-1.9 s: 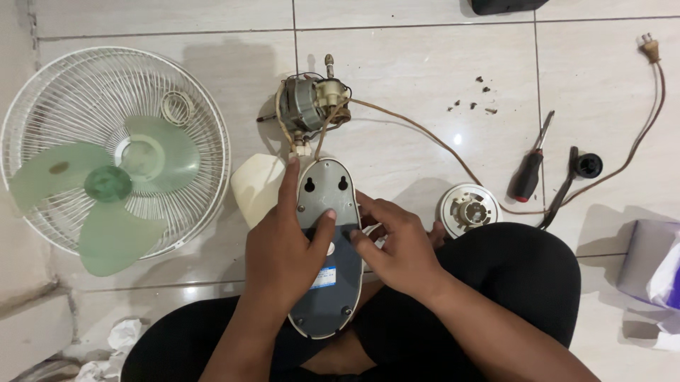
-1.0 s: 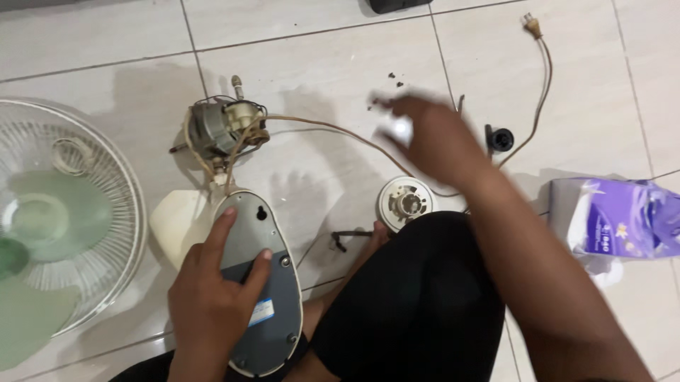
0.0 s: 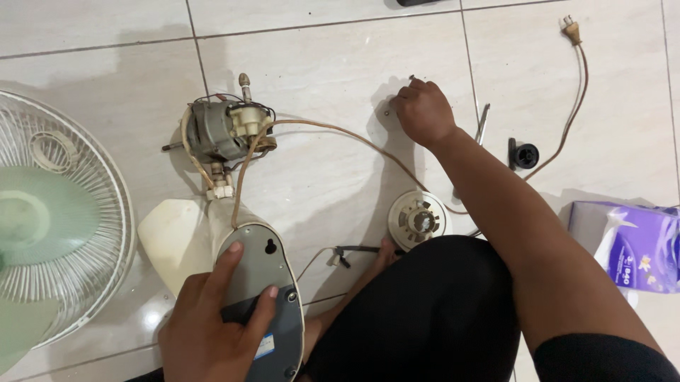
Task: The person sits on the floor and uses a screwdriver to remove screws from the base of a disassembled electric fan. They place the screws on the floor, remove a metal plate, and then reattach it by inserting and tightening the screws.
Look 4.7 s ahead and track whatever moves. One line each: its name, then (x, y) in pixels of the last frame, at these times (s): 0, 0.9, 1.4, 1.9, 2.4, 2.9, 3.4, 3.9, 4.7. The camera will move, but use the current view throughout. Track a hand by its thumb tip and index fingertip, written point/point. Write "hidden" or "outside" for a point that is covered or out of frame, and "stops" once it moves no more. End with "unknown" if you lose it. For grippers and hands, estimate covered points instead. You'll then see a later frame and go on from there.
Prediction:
fan base with grey plate and attached motor: (260, 299) (240, 330) (237, 325) (243, 320) (243, 320) (245, 318) (245, 315) (253, 321) (267, 276)
left hand: (272, 295)/(236, 244) (260, 299)/(220, 243) (259, 295)/(224, 240) (267, 293)/(237, 239) (267, 295)/(238, 241) (268, 294)/(239, 238) (266, 293)/(235, 236) (272, 297)/(245, 241) (275, 252)/(237, 215)
right hand: (400, 107)/(399, 108) (302, 263)/(299, 255) (290, 264)/(289, 260) (288, 267)/(287, 257) (282, 271)/(282, 265) (278, 276)/(285, 260) (350, 219)/(350, 202) (583, 214)/(571, 203) (562, 271)/(570, 267)

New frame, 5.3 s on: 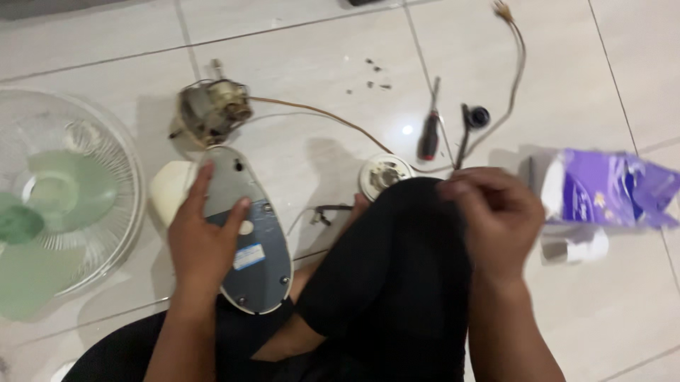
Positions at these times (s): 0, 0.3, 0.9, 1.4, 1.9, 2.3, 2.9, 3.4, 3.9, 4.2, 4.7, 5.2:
fan base with grey plate and attached motor: (244, 230) (225, 236) (213, 233) (200, 237) (184, 221) (195, 225) (194, 230) (191, 235) (188, 243) (188, 244) (188, 243) (196, 242)
small metal screw: hidden (242, 192) hidden hidden hidden hidden hidden (212, 184) (199, 182) hidden hidden hidden
left hand: (250, 201)/(211, 158) (237, 209)/(199, 162) (227, 210)/(190, 164) (214, 214)/(182, 163) (199, 193)/(167, 136) (208, 204)/(176, 151) (208, 207)/(176, 156) (203, 205)/(181, 166) (199, 204)/(186, 172) (192, 202)/(187, 173) (183, 197)/(188, 176) (185, 196)/(186, 179)
right hand: (461, 186)/(464, 180) (251, 194)/(249, 184) (304, 156)/(300, 149) (283, 193)/(279, 177) (248, 196)/(241, 187) (220, 197)/(224, 188) (246, 143)/(248, 143) (218, 179)/(213, 172) (202, 185)/(206, 180) (195, 197)/(193, 190) (193, 187)/(198, 179) (188, 188)/(194, 182)

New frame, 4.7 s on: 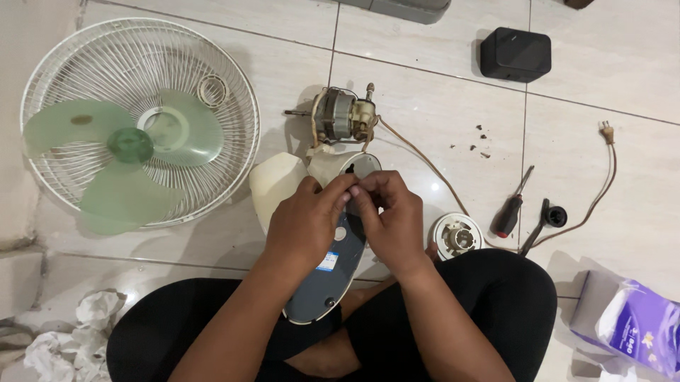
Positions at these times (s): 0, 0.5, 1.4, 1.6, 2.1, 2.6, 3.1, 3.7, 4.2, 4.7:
fan base with grey plate and attached motor: (334, 238) (336, 238) (341, 239) (340, 238) (339, 236) (341, 236) (341, 236) (342, 235) (343, 235) (354, 239)
black and red screwdriver: (512, 207) (512, 207) (519, 205) (556, 184) (468, 206) (451, 199) (449, 204) (448, 198) (482, 230) (461, 255)
small metal screw: hidden hidden (342, 190) (346, 191) (350, 189) (353, 189) (355, 190) (355, 187) (390, 193) (390, 214)
left hand: (346, 196)/(352, 178) (342, 194)/(345, 179) (337, 193)/(338, 183) (341, 194)/(342, 183) (342, 195)/(345, 183) (342, 198)/(349, 181) (343, 198)/(351, 181) (355, 195)/(350, 183) (359, 205)/(361, 166) (368, 212)/(377, 173)
right hand: (356, 189)/(364, 184) (355, 190)/(361, 186) (505, 221)/(530, 211) (547, 202)/(556, 188) (490, 224)/(507, 196) (478, 218)/(495, 193) (479, 229)/(488, 201) (480, 221)/(486, 197) (508, 256)/(527, 237) (483, 282)/(499, 263)

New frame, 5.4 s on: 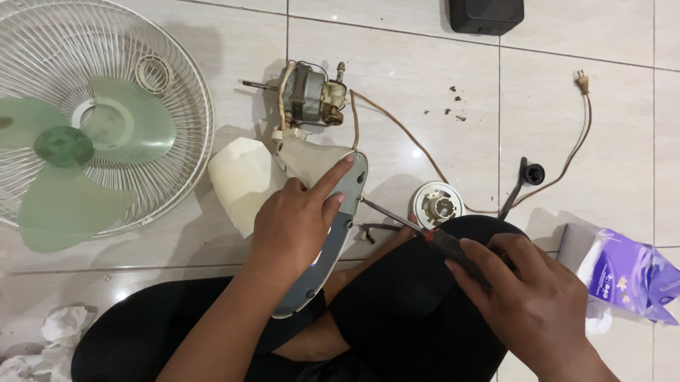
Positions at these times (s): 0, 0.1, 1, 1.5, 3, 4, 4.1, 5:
black and red screwdriver: (436, 238) (435, 238) (428, 239) (427, 238) (428, 232) (426, 217) stops
right hand: (454, 263)/(470, 243) (453, 265)/(468, 243) (459, 284)/(459, 246) (455, 281)/(454, 247) (457, 265)/(466, 242) (471, 259)/(484, 214) (462, 268)/(472, 232) (461, 247)/(470, 224)

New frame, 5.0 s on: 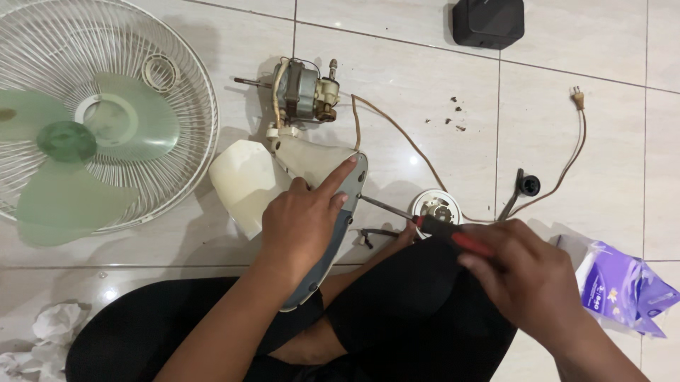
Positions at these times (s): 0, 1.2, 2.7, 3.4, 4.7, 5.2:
black and red screwdriver: (427, 224) (440, 225) (438, 231) (437, 233) (441, 235) (442, 239)
left hand: (344, 197)/(352, 157) (346, 201)/(352, 159) (349, 202)/(357, 162) (349, 203)/(357, 162) (350, 207)/(359, 165) (349, 208)/(359, 169)
right hand: (463, 251)/(472, 228) (465, 265)/(467, 231) (461, 254)/(476, 214) (458, 267)/(460, 236) (455, 258)/(467, 214) (448, 255)/(445, 234)

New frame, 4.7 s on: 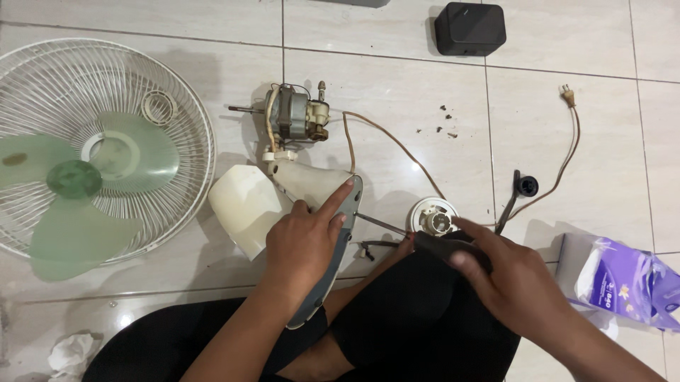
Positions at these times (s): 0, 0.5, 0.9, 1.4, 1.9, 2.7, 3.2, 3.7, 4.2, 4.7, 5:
black and red screwdriver: (420, 240) (420, 243) (420, 246) (417, 248) (418, 247) (475, 239) (487, 171) (488, 146) stops
small metal screw: (419, 131) (419, 131) (419, 131) (419, 131) (419, 131) (419, 131) (419, 131) (419, 131) (403, 130) (363, 188) (357, 180)
left hand: (344, 219)/(349, 179) (343, 220)/(349, 183) (343, 218)/(349, 180) (342, 217)/(350, 183) (343, 217)/(348, 180) (339, 218)/(342, 179) (330, 219)/(332, 180) (329, 225)/(333, 186) (333, 216)/(337, 181) (331, 222)/(325, 174) (335, 217)/(314, 172)
right hand: (448, 262)/(457, 219) (440, 260)/(437, 239) (436, 276)/(428, 242) (426, 270)/(425, 239) (428, 273)/(430, 237) (471, 254)/(478, 223) (476, 188)/(489, 190) (417, 139)/(416, 128) (410, 135)/(408, 129) (371, 186)/(365, 169) (362, 181)/(355, 176)

